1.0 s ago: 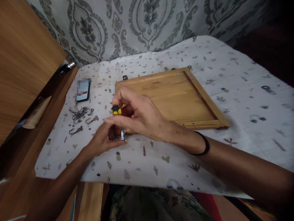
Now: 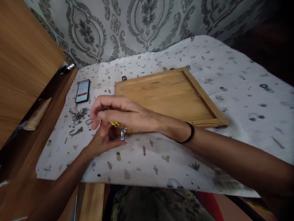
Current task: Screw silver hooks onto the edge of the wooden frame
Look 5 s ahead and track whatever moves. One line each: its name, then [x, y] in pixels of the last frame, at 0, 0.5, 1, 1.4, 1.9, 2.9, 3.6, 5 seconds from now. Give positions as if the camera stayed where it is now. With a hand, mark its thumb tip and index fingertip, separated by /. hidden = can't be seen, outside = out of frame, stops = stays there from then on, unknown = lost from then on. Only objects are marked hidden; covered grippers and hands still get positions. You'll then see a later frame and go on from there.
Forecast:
yellow and black screwdriver: [114, 123] [113, 119] [112, 115] [111, 119] [110, 123] hidden [112, 121] [111, 116]
right hand: [95, 114]/[95, 121] [84, 96]/[92, 112] [101, 119]/[101, 119] [102, 124]/[115, 128] [80, 112]/[87, 124] [75, 88]/[93, 113] [97, 114]/[96, 119] [102, 120]/[108, 122]

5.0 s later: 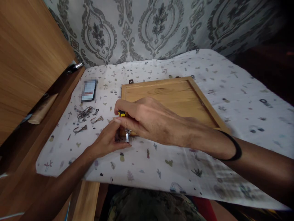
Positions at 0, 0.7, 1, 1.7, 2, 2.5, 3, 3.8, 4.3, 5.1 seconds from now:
yellow and black screwdriver: [123, 116] [128, 115] [124, 110] [130, 125] [132, 124] [132, 125] [131, 123] [131, 122] hidden hidden
left hand: [132, 144]/[126, 128] [129, 117]/[123, 116] [133, 105]/[132, 103] [139, 93]/[138, 100] [138, 93]/[138, 98] [139, 94]/[139, 98] [140, 93]/[140, 97] [139, 92]/[140, 97] [146, 104]/[143, 111] [140, 93]/[135, 105]
right hand: [114, 119]/[119, 121] [122, 120]/[134, 121] [119, 119]/[131, 123] [132, 133]/[132, 134] [132, 134]/[133, 134] [134, 133]/[132, 133] [130, 130]/[131, 135] [128, 130]/[132, 136] [129, 129]/[131, 136] [128, 132]/[128, 135]

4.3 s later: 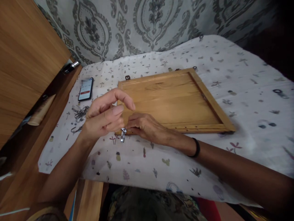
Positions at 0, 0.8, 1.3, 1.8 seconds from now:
left hand: [128, 104]/[129, 110] [121, 92]/[120, 105] [123, 90]/[122, 99] [129, 99]/[128, 111]

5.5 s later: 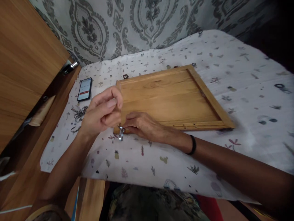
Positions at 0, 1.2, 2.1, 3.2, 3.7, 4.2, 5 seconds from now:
yellow and black screwdriver: hidden [113, 126] [116, 127] [116, 127] [115, 126] [116, 126] [112, 118]
left hand: [118, 98]/[117, 110] [106, 84]/[109, 100] [112, 87]/[112, 103] [113, 89]/[113, 108] [111, 88]/[107, 107] [110, 91]/[107, 108] [106, 87]/[112, 94]

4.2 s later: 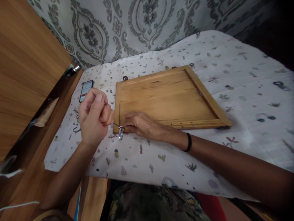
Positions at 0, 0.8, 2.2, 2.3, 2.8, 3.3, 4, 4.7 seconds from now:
yellow and black screwdriver: [113, 123] [110, 116] [107, 117] [107, 119] [110, 118] [111, 117] [112, 120] [115, 119]
left hand: [107, 92]/[105, 107] [103, 88]/[110, 94] [106, 86]/[107, 96] [106, 86]/[107, 98] [110, 86]/[108, 92] [112, 86]/[112, 93] [113, 85]/[110, 94] [118, 82]/[117, 96]

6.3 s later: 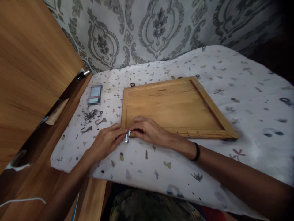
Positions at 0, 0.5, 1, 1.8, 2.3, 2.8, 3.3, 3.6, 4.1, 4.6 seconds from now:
yellow and black screwdriver: hidden hidden hidden [101, 130] [122, 124] [147, 116] [148, 116] [146, 117] [146, 119] [140, 134]
silver metal hook: [101, 122] [101, 122] [101, 122] [101, 122] [101, 122] [101, 122] [101, 122] [101, 122] [101, 125] [118, 130]
left hand: [125, 134]/[130, 133] [127, 130]/[127, 135] [127, 130]/[127, 134] [124, 141]/[130, 141] [133, 165]/[136, 144] [84, 110]/[90, 110] [97, 122]/[100, 121] [97, 124]/[99, 127] [101, 129]/[100, 132] [120, 137]/[116, 142]
right hand: [130, 132]/[130, 136] [131, 131]/[129, 135] [130, 129]/[128, 133] [116, 137]/[115, 136] [124, 138]/[120, 128] [138, 121]/[136, 120] [139, 119]/[139, 118] [137, 120]/[138, 120] [138, 118]/[136, 123] [125, 137]/[127, 135]

